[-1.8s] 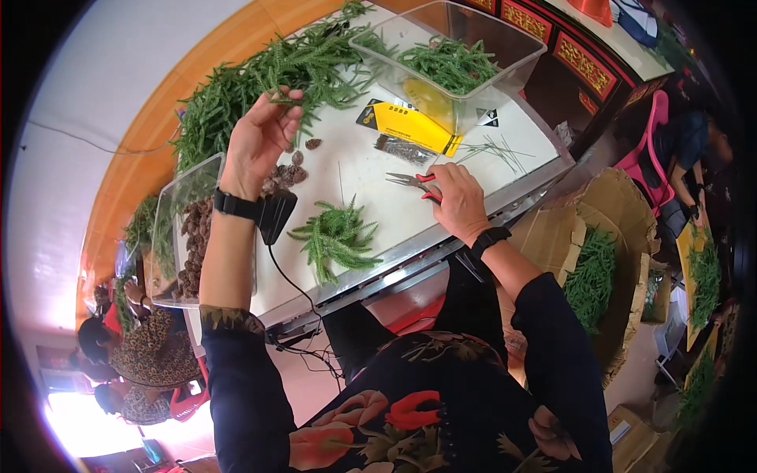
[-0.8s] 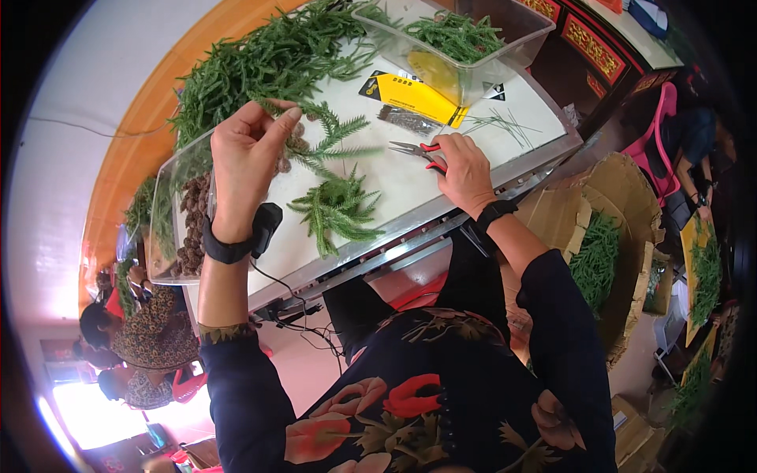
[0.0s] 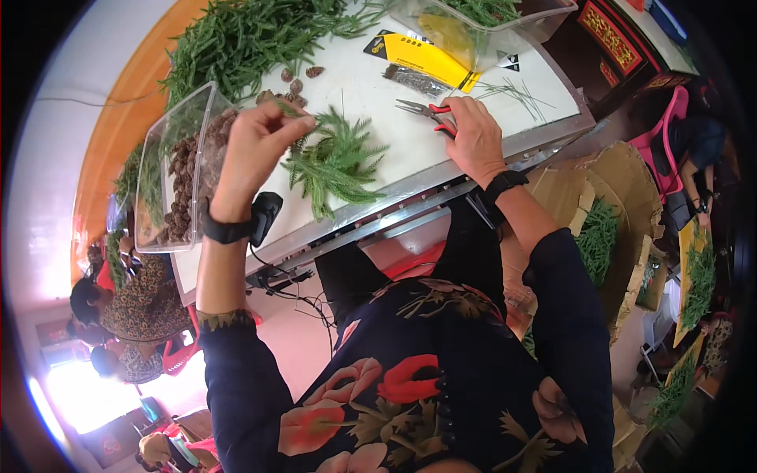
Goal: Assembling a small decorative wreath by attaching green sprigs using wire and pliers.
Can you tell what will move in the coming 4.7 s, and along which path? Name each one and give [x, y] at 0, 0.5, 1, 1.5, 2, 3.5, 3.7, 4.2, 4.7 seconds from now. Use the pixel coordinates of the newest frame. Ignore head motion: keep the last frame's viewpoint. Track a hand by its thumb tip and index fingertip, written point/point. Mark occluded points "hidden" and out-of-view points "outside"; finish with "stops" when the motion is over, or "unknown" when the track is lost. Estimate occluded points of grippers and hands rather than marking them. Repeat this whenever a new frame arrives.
green fir sprig: [331, 142] [336, 162] hidden hidden hidden hidden hidden hidden hidden
green fir sprig: hidden hidden [301, 39] [292, 23] [292, 33] [293, 87] [282, 89] [287, 102] [286, 122]
left hand: [305, 122]/[300, 123] [323, 123]/[308, 109] [291, 50]/[284, 43] [267, 22]/[264, 25] [247, 46]/[260, 39] [279, 117]/[276, 104] [263, 121]/[265, 113] [261, 126]/[265, 118] [245, 124]/[257, 119]

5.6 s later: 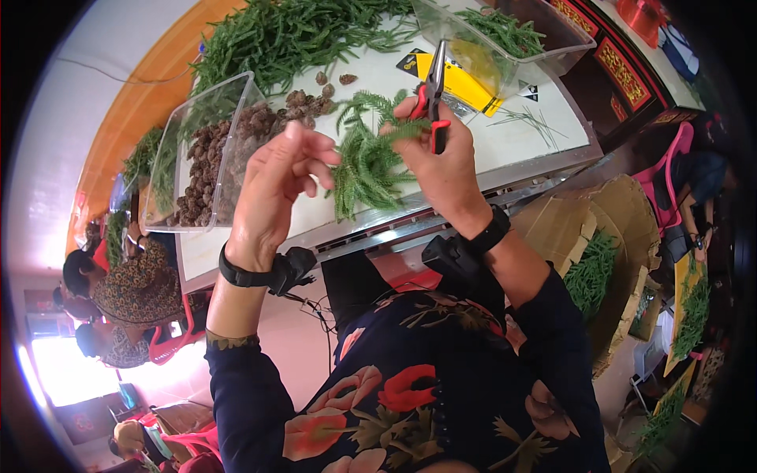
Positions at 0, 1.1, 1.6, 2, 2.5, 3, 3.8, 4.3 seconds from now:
red-handled pliers: [433, 92] [435, 101] [459, 100] [403, 124] [445, 128] [452, 142] [453, 141] [445, 132]
green fir sprig: [371, 122] [367, 142] [357, 156] [358, 160] [346, 142] [378, 157] hidden hidden
left hand: [302, 128]/[328, 131] [328, 158]/[328, 151] [310, 154]/[315, 140] [338, 152]/[340, 129] [327, 127]/[335, 124] [372, 143]/[372, 134] [373, 190]/[366, 147] [382, 197]/[364, 153]
right hand: [389, 135]/[398, 113] [406, 146]/[397, 130] [418, 136]/[416, 127] [370, 177]/[378, 154] [417, 156]/[429, 137] [471, 159]/[469, 136] [455, 157]/[468, 132] [444, 150]/[458, 120]

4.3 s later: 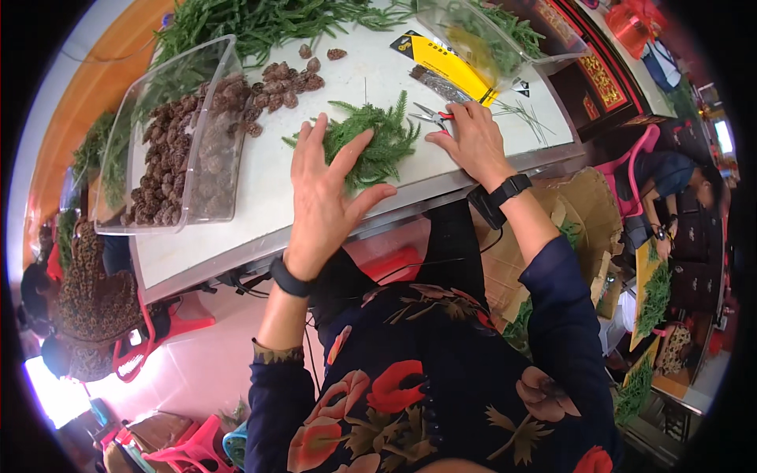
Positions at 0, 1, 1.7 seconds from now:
left hand: [382, 186]/[367, 136] [325, 199]/[306, 194] [327, 198]/[306, 199]
right hand: [435, 137]/[451, 108] [378, 93]/[396, 89] [484, 71]/[486, 57]

